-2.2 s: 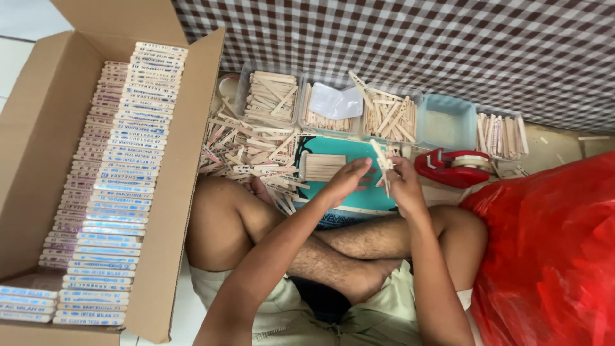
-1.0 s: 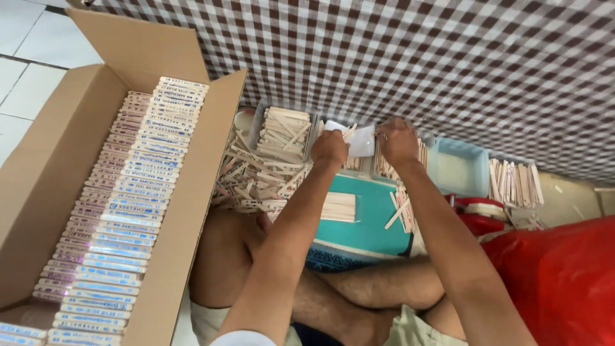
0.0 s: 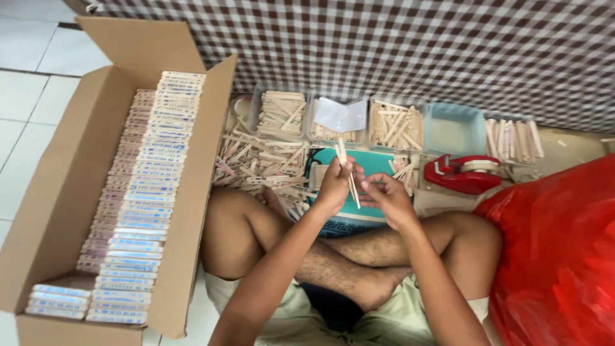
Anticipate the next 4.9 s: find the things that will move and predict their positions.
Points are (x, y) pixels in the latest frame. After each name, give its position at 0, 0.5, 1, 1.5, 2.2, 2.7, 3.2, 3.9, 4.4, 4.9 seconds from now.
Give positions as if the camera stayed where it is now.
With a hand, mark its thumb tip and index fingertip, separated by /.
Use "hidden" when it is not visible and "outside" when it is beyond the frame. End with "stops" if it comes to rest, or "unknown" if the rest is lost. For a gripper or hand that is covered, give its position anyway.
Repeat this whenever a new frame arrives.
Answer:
clear plastic packet of wooden sticks: (320, 177) (320, 177) (320, 177) (320, 177) (320, 177) (320, 177) (335, 182) (340, 175) stops
small bunch of printed wooden sticks: (347, 173) (348, 172) (358, 181) (378, 181) (371, 181) (364, 180) (372, 182) stops
left hand: (347, 162)/(351, 160) (350, 163)/(350, 158) (363, 174)/(367, 168) (386, 171)/(384, 167) (364, 161)/(368, 154) (363, 171)/(369, 168) (348, 178)/(340, 162) (352, 177)/(350, 164) stops
right hand: (363, 183)/(364, 181) (369, 179)/(371, 175) (358, 189)/(363, 182) (400, 178)/(408, 175) (365, 180)/(369, 174) (364, 184)/(367, 180) (373, 183)/(375, 182) (368, 186)/(368, 183) stops

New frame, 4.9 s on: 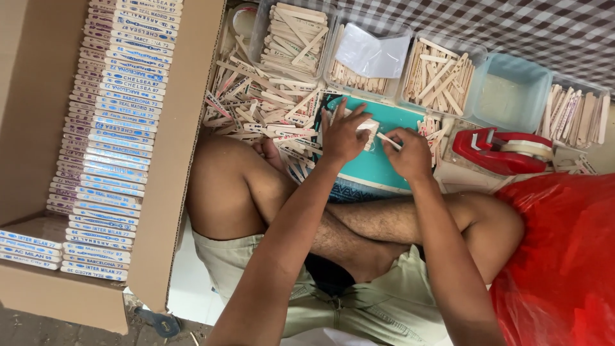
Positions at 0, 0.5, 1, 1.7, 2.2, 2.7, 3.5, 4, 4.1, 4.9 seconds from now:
left hand: (367, 132)/(372, 117) (369, 130)/(372, 116) (370, 130)/(373, 115) (371, 132)/(374, 116) (370, 131)/(374, 117) (370, 129)/(374, 116) (374, 153)/(374, 115) (379, 153)/(377, 114) (378, 154)/(377, 115) (380, 159)/(379, 110)
right hand: (384, 142)/(385, 137) (385, 143)/(384, 138) (381, 143)/(381, 139) (383, 140)/(382, 137) (382, 139)/(379, 135) (382, 136)/(378, 139) (398, 146)/(392, 141) (389, 142)/(385, 141) (387, 143)/(385, 140) (394, 144)/(393, 136)

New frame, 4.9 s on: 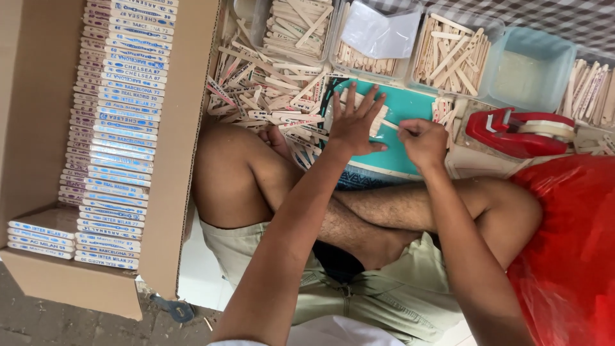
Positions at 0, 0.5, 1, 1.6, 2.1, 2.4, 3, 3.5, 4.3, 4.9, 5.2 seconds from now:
few printed wooden sticks: hidden hidden hidden hidden (445, 117) (454, 116) (400, 123) (401, 127) (392, 133) stops
left hand: (386, 147)/(385, 95) (392, 148)/(389, 96) (393, 149)/(390, 97) (387, 126)/(389, 100) (390, 124)/(385, 100) (395, 128)/(395, 110) (397, 115)/(401, 102) (403, 117)/(406, 112) (381, 119)/(379, 94) stops
right hand: (401, 130)/(400, 122) (387, 115)/(393, 115) (392, 114)/(404, 112) (446, 112)/(450, 110) (442, 132)/(445, 127) (446, 128)/(450, 120) (400, 130)/(406, 118) (397, 132)/(398, 122) (391, 133)/(389, 129) stops

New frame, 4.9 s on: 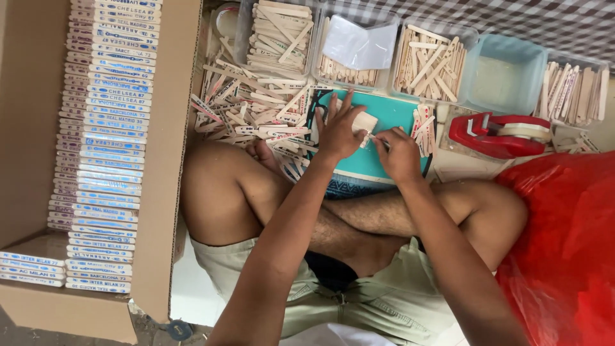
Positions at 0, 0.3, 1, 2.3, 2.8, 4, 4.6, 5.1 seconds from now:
clear plastic packet of wooden sticks: (356, 124) (357, 122) (356, 122) (356, 129) (350, 125) (353, 125) (354, 144) (371, 166)
few printed wooden sticks: (376, 138) (376, 140) (374, 137) (374, 141) (374, 151) hidden hidden hidden
left hand: (365, 132)/(365, 109) (365, 132)/(365, 109) (364, 134)/(366, 110) (364, 133)/(364, 109) (360, 134)/(334, 107) (365, 133)/(348, 96) (349, 132)/(338, 131) (381, 168)/(370, 142)
right hand: (376, 139)/(376, 137) (375, 140)/(373, 139) (377, 137)/(375, 139) (377, 155)/(371, 142) (387, 165)/(388, 165) (350, 161)/(353, 134) (384, 153)/(399, 116) (389, 147)/(392, 139)

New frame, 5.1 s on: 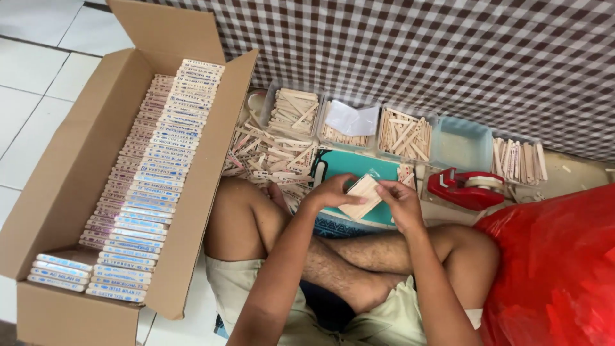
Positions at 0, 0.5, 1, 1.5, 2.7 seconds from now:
clear plastic packet of wooden sticks: (362, 197) (363, 197) (368, 187) (369, 186) (375, 173)
left hand: (371, 200)/(362, 184) (370, 173)/(370, 177) (361, 163)/(355, 154) (365, 168)/(367, 159) (364, 168)/(365, 159)
right hand: (377, 186)/(379, 181) (381, 178)/(376, 184) (382, 178)/(396, 176) (387, 180)/(397, 170) (386, 173)/(388, 166)

